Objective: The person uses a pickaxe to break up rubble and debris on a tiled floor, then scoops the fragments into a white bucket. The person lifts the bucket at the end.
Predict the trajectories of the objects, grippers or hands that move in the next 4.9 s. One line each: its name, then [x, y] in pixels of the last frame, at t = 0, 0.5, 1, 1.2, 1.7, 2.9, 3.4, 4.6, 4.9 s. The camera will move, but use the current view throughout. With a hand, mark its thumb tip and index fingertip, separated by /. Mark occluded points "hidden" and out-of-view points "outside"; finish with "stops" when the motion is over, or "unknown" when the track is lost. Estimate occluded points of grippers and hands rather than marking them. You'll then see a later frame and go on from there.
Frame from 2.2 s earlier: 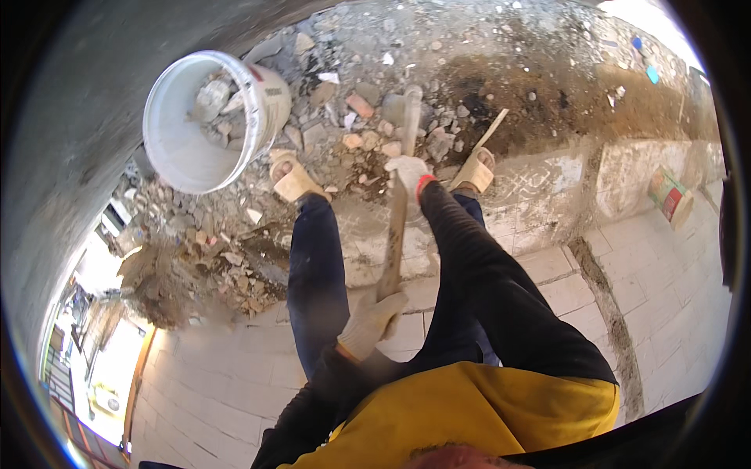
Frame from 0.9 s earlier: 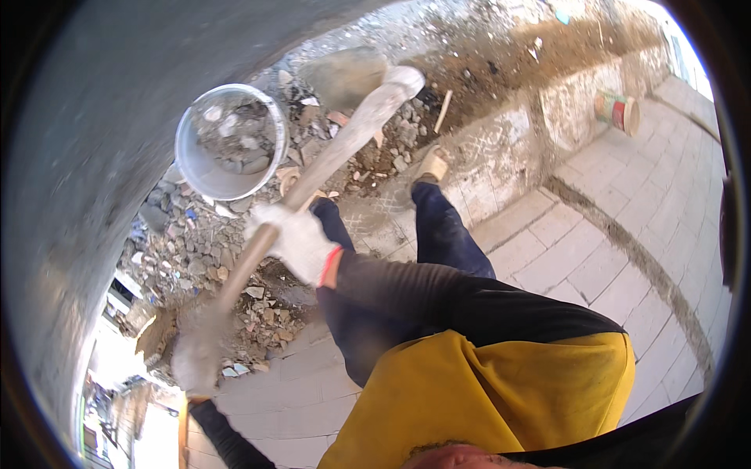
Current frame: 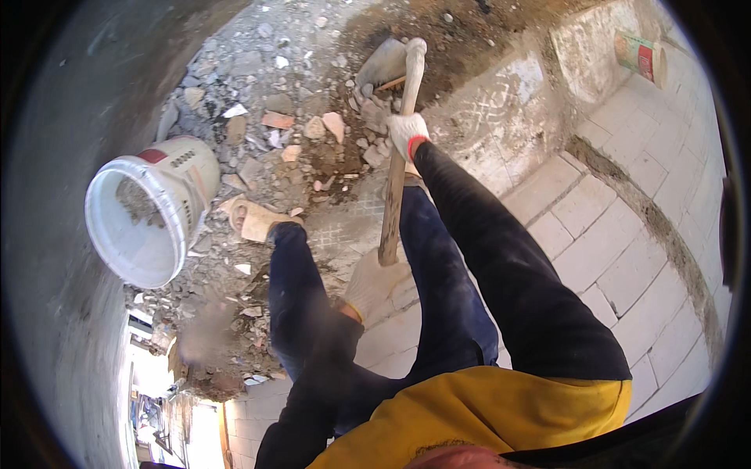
wooden-handled hoe: [399, 158] [355, 217] [347, 219] [304, 279] [147, 326] [406, 159] [337, 206] [452, 83] [394, 135]
thin wooden stick: [393, 83] [357, 122] [347, 118] [329, 115] [159, 157] [279, 55] stops
left hand: [410, 264]/[397, 268] [364, 333]/[355, 329] [350, 369]/[341, 372] [292, 464]/[283, 460] [152, 439]/[143, 430] [381, 270]/[371, 270] [326, 342]/[318, 346] [421, 163]/[407, 150] [379, 242]/[363, 240]
right hand: [392, 128]/[394, 128] [343, 180]/[343, 183] [351, 129]/[350, 135] [332, 113]/[329, 115] [120, 388]/[121, 383] [419, 95]/[417, 102] [331, 167]/[333, 167] [466, 22]/[465, 26] [388, 81]/[388, 84]

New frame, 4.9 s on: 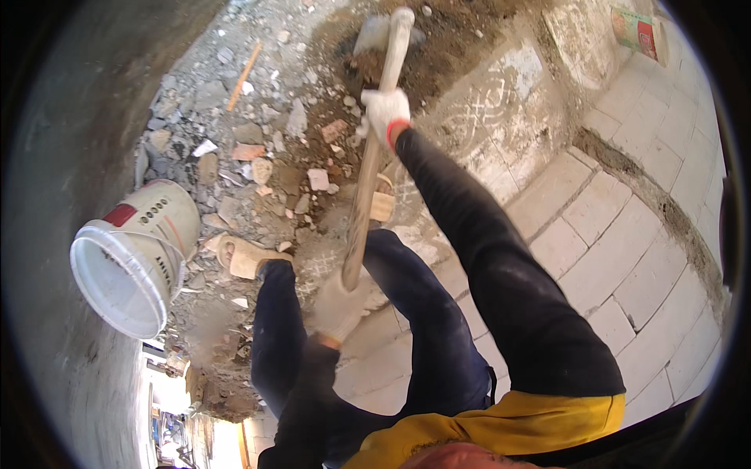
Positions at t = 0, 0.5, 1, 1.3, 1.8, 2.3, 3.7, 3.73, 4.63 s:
wooden-handled hoe: [372, 158] [386, 131] [327, 237] [311, 279] [342, 290] [216, 465] [380, 212] [390, 193] [343, 224]
left hand: [364, 282]/[348, 278] [368, 249]/[354, 249] [339, 367]/[334, 368] [335, 397]/[339, 396] [331, 467]/[330, 397] outside [351, 337]/[343, 325] [352, 325]/[345, 313] [337, 337]/[329, 335]
right hand: [360, 95]/[361, 98] [386, 65]/[388, 68] [319, 181]/[318, 181] [292, 205]/[295, 205] [303, 165]/[315, 163] [169, 309]/[186, 310] [367, 175]/[369, 178] [376, 158]/[376, 165] [334, 197]/[342, 193]

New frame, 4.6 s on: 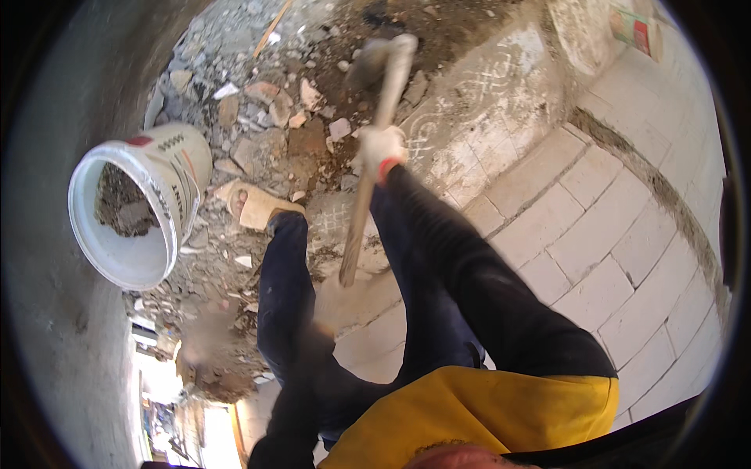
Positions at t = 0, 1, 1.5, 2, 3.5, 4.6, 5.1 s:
wooden-handled hoe: [370, 164] [388, 140] [354, 156] [340, 103] [209, 462] [380, 97] [363, 172]
left hand: [362, 278]/[351, 279] [377, 263]/[360, 257] [357, 278]/[346, 276] [353, 213]/[346, 222] outside [389, 202]/[376, 205] [369, 310]/[350, 309]
right hand: [358, 141]/[365, 138] [378, 106]/[382, 114] [338, 129]/[345, 132] [332, 74]/[337, 70] [164, 232]/[185, 232] [374, 44]/[375, 49] [350, 130]/[351, 135]

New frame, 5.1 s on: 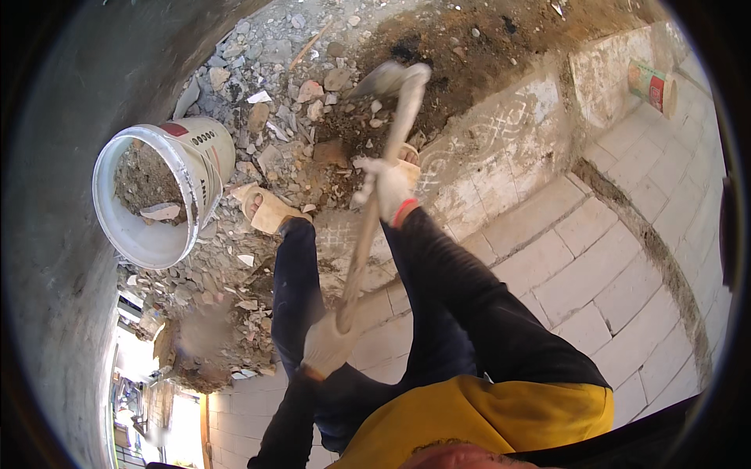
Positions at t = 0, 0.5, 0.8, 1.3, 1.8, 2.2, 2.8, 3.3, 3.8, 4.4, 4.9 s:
wooden-handled hoe: [375, 199] [319, 171] [317, 206] [354, 209] [199, 431] [162, 301] [426, 119] [346, 207] [358, 214] [189, 418] [205, 318]
pinkish-orange brick fragment: [309, 91] [309, 91] [268, 124] [256, 116] [59, 320] [67, 307] hidden hidden hidden hidden hidden
left hand: [362, 322]/[345, 319] [328, 280]/[322, 282] [344, 318]/[342, 319] [371, 380]/[360, 305] outside [126, 442]/[122, 429] [408, 206]/[399, 211] [353, 310]/[351, 315] [377, 339]/[374, 337] outside [173, 396]/[171, 388]
right hand: [369, 158]/[369, 163] [319, 142]/[318, 142] [304, 170]/[305, 172] [330, 130]/[333, 129] [197, 229]/[206, 224] [117, 376]/[119, 371] [433, 67]/[432, 70] [343, 175]/[345, 176] [345, 151]/[351, 151] [173, 293]/[190, 293] [192, 285]/[196, 284]

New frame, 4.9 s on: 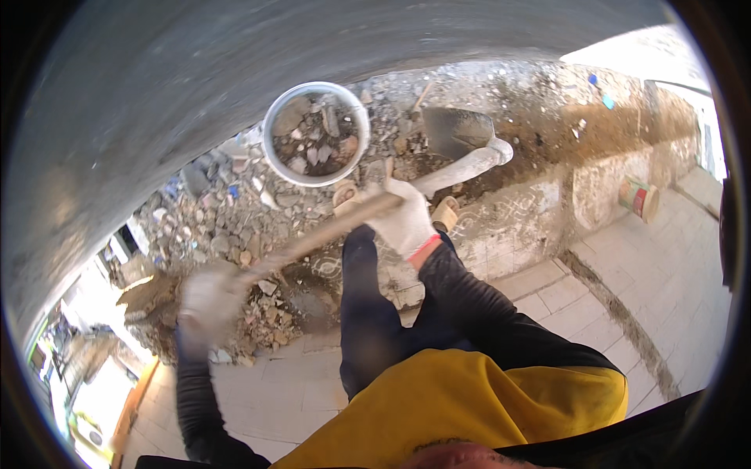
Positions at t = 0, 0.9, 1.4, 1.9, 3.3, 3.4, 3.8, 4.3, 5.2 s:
wooden-handled hoe: [373, 209] [399, 177] [417, 141] [416, 194] [438, 216] [451, 215] [412, 256] [309, 234] [523, 241]
left hand: [238, 287]/[235, 281] [399, 258]/[395, 259] [383, 196]/[375, 195] [393, 285]/[384, 280] [452, 268]/[434, 248] [464, 276]/[449, 243] [338, 377]/[333, 321] [202, 321]/[197, 313] [317, 341]/[311, 335]
right hand: [390, 182]/[382, 186] [386, 154]/[389, 158] [425, 115]/[425, 119] [410, 176]/[411, 180] [425, 191]/[428, 193] [435, 191]/[439, 193] [435, 188]/[436, 190] [294, 223]/[294, 224] [527, 275]/[529, 260]

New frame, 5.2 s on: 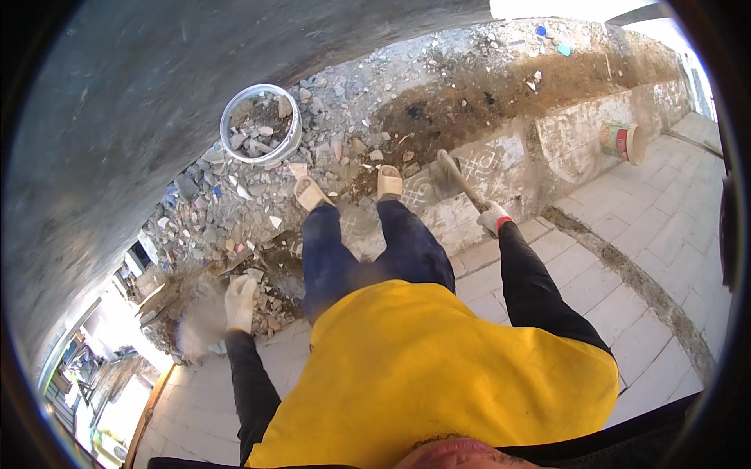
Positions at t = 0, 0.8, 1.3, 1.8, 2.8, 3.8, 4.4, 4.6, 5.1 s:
wooden-handled hoe: [466, 188] [463, 218] [502, 228] [497, 183] [492, 183] [463, 212] [456, 217] [467, 215] [486, 213]
left hand: [254, 281]/[254, 279] [271, 287]/[270, 283] [308, 283]/[307, 281] [354, 298]/[353, 297] [345, 315]/[345, 313] [279, 314]/[277, 308] [305, 333]/[303, 323] [325, 329]/[322, 318] [388, 307]/[384, 293]
right hand: [476, 220]/[479, 207] [485, 251]/[490, 239] [505, 240]/[508, 231] [517, 214]/[518, 204] [510, 216]/[509, 202] [465, 230]/[464, 228] [453, 237]/[453, 243] [466, 235]/[470, 233] [505, 243]/[513, 240]

